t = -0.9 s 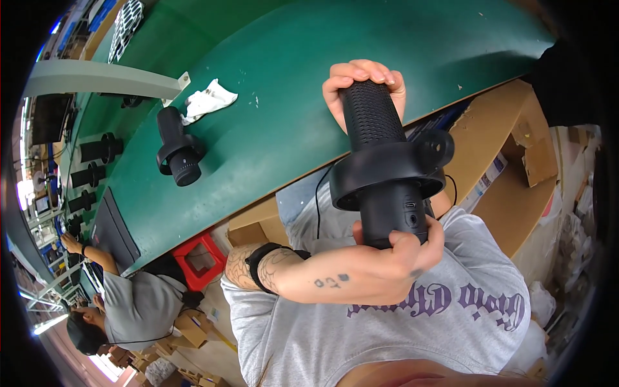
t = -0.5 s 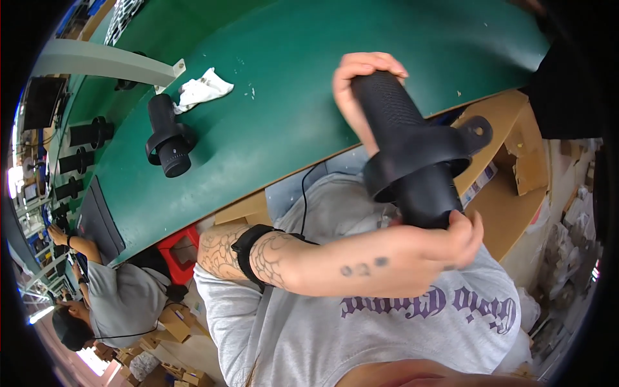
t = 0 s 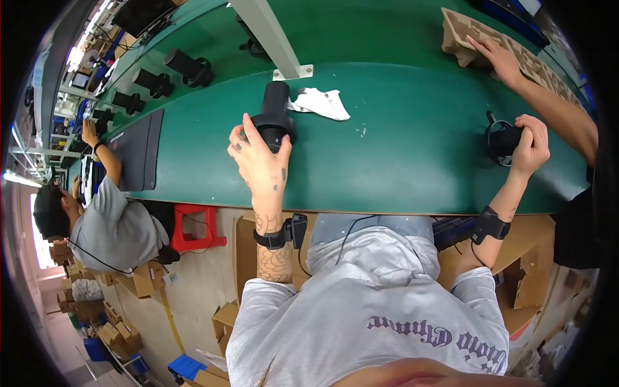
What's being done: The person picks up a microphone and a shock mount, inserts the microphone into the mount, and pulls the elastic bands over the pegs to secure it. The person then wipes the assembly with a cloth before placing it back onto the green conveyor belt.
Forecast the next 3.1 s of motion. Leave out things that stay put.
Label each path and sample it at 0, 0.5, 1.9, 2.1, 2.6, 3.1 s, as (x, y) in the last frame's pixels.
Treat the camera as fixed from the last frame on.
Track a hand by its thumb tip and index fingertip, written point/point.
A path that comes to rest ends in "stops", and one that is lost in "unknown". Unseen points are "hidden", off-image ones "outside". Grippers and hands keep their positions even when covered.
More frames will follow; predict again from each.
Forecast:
black microphone with shock mount: (274, 120) (244, 153) (302, 141) (312, 143) (350, 155) (349, 164)
white cloth: (321, 104) (319, 101) (415, 182) (413, 184) (378, 209) (369, 219)
left hand: (285, 135)/(243, 115) (237, 176)/(271, 155) (327, 171)/(300, 160) (327, 178)/(294, 160) (361, 201)/(325, 182) (351, 206)/(317, 200)
right hand: (527, 123)/(521, 118) (314, 84)/(324, 73) (402, 167)/(407, 148) (403, 169)/(402, 148) (380, 208)/(379, 194) (346, 221)/(332, 219)

